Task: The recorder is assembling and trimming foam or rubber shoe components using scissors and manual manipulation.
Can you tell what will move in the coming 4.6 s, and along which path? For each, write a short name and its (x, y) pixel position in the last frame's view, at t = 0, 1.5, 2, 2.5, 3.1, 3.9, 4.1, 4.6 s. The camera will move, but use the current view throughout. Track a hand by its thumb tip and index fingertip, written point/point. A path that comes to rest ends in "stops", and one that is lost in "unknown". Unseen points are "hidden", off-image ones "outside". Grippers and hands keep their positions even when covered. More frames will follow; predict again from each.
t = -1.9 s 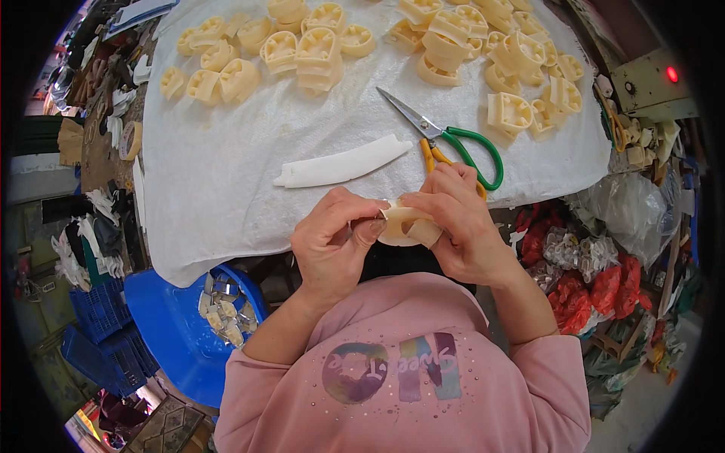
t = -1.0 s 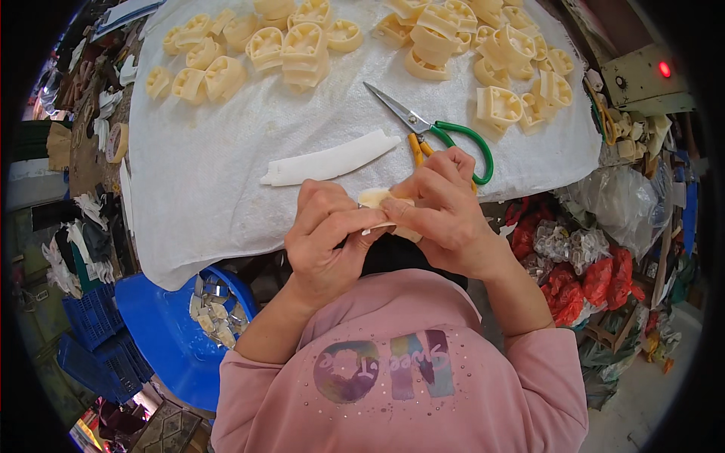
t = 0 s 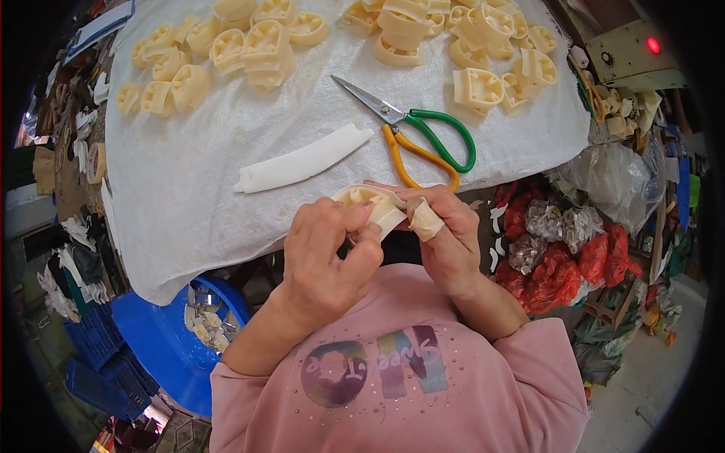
cream plastic shoe heel: (372, 208) (378, 214) (370, 203) (386, 214) (379, 206) (372, 217) (370, 224) (377, 234)
silver and white wrapping strip: (372, 188) (377, 193) (382, 187) (372, 194) (396, 192) (368, 187) (360, 193) (373, 200)
left hand: (368, 234)/(367, 244) (373, 239)/(371, 243) (366, 213)/(353, 212) (378, 207)/(371, 198) (373, 210)/(365, 201) (361, 209)/(367, 161) (354, 194)/(372, 160) (316, 202)/(364, 144)
right hand: (421, 209)/(390, 194) (390, 229)/(365, 167) (400, 213)/(395, 180) (394, 197)/(399, 187) (425, 158)/(409, 144) (371, 247)/(383, 149) (373, 253)/(381, 158) (399, 167)/(366, 178)

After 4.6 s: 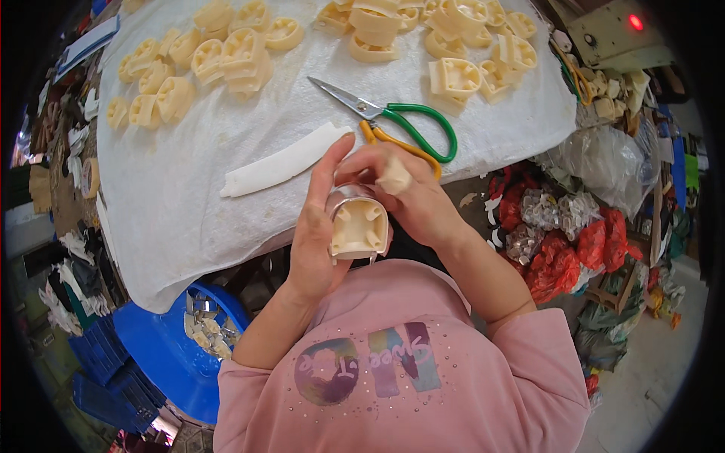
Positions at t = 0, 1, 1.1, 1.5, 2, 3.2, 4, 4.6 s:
cream plastic shoe heel: (359, 228) (343, 204) (341, 206) (352, 207) (353, 209) (342, 185) (365, 207) (370, 210)
silver and white wrapping strip: (353, 194) (335, 166) (333, 168) (337, 175) (341, 175) (324, 150) (358, 232) (361, 178)
left hand: (293, 197)/(344, 140) (293, 174)/(331, 148) (292, 175)/(330, 154) (320, 180)/(341, 166) (318, 182)/(335, 157) (283, 164)/(335, 140) (359, 226)/(353, 167) (383, 220)/(347, 183)
right hand: (377, 159)/(347, 173) (366, 200)/(338, 148) (374, 200)/(335, 155) (363, 194)/(354, 164) (357, 188)/(347, 171) (389, 161)/(349, 137) (387, 161)/(382, 169) (387, 172)/(366, 171)

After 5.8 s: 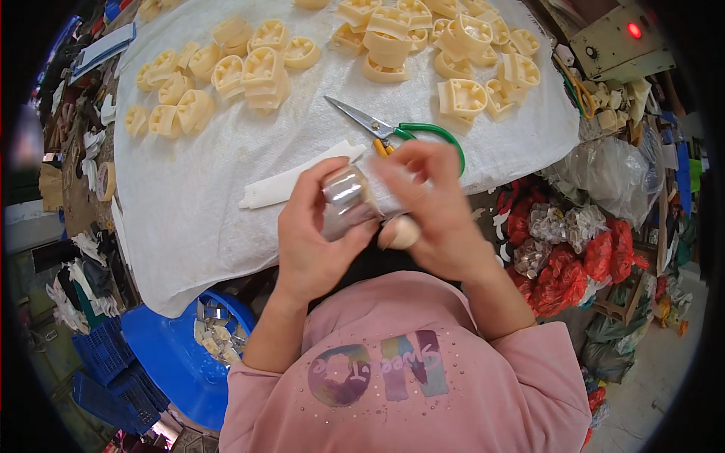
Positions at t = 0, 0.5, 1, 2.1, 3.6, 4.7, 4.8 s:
cream plastic shoe heel: (349, 196) (336, 209) (334, 207) (330, 200) (340, 194) (399, 166) (397, 166)
silver and white wrapping strip: (344, 194) (308, 226) (307, 220) (301, 214) (309, 206) (378, 177) (378, 178)
green and yellow handled scissors: (387, 133) (403, 141) (417, 255) (439, 236) (479, 186) (530, 158) (498, 155)
left hand: (378, 224)/(340, 161) (349, 240)/(325, 175) (355, 232)/(320, 181) (352, 228)/(313, 165) (360, 226)/(329, 164) (386, 189)/(394, 145) (387, 189)/(395, 145)
right hand: (380, 216)/(372, 163) (435, 182)/(427, 136) (430, 290)/(412, 249) (447, 283)/(438, 222) (482, 219)/(476, 176) (511, 164)/(504, 126) (483, 162)/(474, 128)

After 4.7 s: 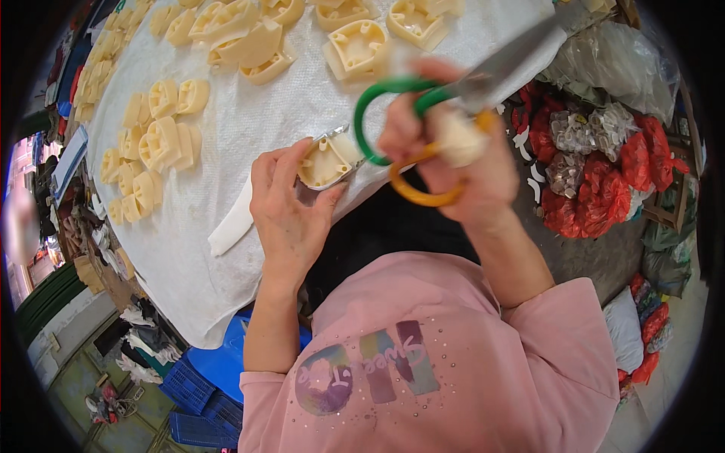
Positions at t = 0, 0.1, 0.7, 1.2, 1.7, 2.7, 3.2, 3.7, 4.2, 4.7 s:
cream plastic shoe heel: (327, 162) (325, 164) (326, 163) (321, 162) (320, 162) (333, 155) (293, 197) (235, 360) (232, 358) (229, 355)
silver and white wrapping strip: (308, 186) (308, 186) (307, 186) (303, 184) (302, 184) (331, 177) (295, 221) (243, 367) hidden hidden
green and yellow handled scissors: (467, 96) (424, 107) (393, 58) (392, 64) (396, 75) (382, 59) (363, 70) (307, 120) stops
left hand: (328, 190)/(307, 145) (328, 190)/(307, 145) (329, 190)/(307, 145) (332, 190)/(306, 145) (330, 189)/(305, 146) (340, 182)/(314, 143) (307, 220)/(268, 190) (241, 353)/(230, 365) (212, 321)/(194, 322) (262, 253)/(249, 248)
right hand: (431, 123)/(403, 68) (395, 133)/(370, 89) (391, 70)/(368, 27) (377, 88)/(356, 48) (373, 88)/(359, 37) (344, 95)/(321, 57) (340, 127)/(331, 63) (328, 165)/(301, 147) (261, 217)/(260, 211) (266, 204)/(258, 203)

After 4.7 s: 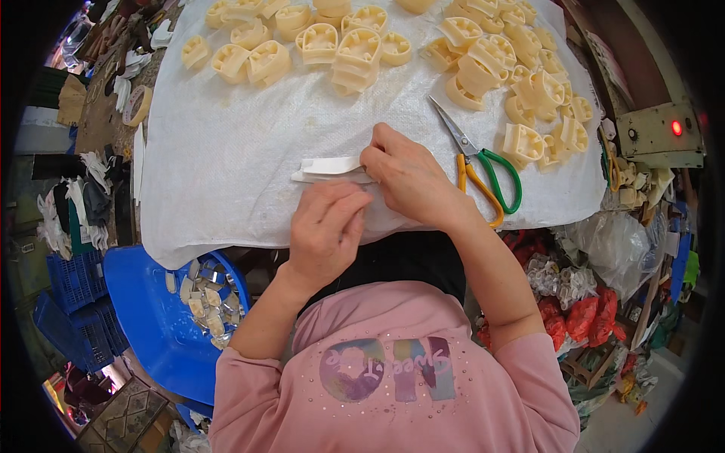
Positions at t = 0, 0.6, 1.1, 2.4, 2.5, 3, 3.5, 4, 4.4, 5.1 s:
silver and white wrapping strip: (351, 165) (417, 174) (412, 172) (400, 194) (398, 193) (400, 197) (399, 197) (401, 191) (404, 207) (409, 215)
cream plastic shoe heel: (523, 144) (523, 144) (519, 147) (444, 227) (440, 231) (444, 227) (438, 221) (433, 213) (427, 214) (425, 208)
left hand: (357, 211)/(365, 198) (415, 200)/(423, 189) (401, 166)/(425, 157) (395, 191)/(421, 166) (394, 193)/(426, 170) (392, 198)/(428, 176) (391, 197)/(425, 178) (373, 199)/(393, 176) (397, 206)/(410, 192) (416, 231)/(404, 187)
right hand: (382, 175)/(376, 168) (425, 206)/(428, 188) (530, 166)/(531, 130) (436, 228)/(469, 213) (435, 222)/(465, 218) (448, 220)/(472, 217) (447, 220)/(461, 211) (442, 221)/(457, 204) (438, 241)/(429, 222) (433, 232)/(427, 217)

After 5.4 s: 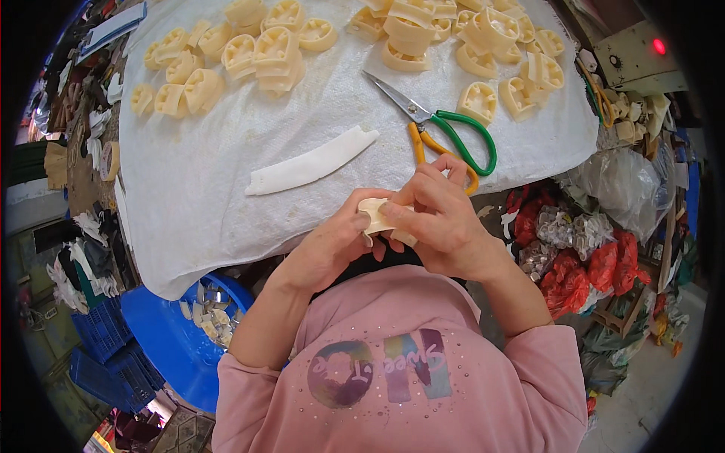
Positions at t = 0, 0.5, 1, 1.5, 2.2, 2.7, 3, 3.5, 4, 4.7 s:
silver and white wrapping strip: (367, 232) (370, 209) (376, 210) (382, 219) (375, 156) (417, 193) (414, 195) (400, 200) (385, 195) (400, 187)
cream plastic shoe heel: (377, 216) (383, 209) (392, 222) (395, 228) (345, 181) (390, 221) (404, 245) (385, 224) (384, 211) (385, 211)
left hand: (359, 211)/(394, 196) (365, 197)/(381, 175) (374, 217)/(369, 206) (383, 216)/(376, 216) (343, 208)/(343, 208) (370, 242)/(375, 245) (388, 273)/(392, 279) (379, 248)/(379, 247) (367, 233)/(370, 234) (367, 209)/(363, 203)
right hand: (402, 228)/(386, 223) (405, 220)/(388, 206) (408, 229)/(392, 210) (423, 234)/(397, 219) (401, 246)/(391, 199) (452, 187)/(429, 179) (434, 168)/(412, 173) (445, 199)/(420, 194) (436, 216)/(394, 197) (422, 188)/(407, 143)

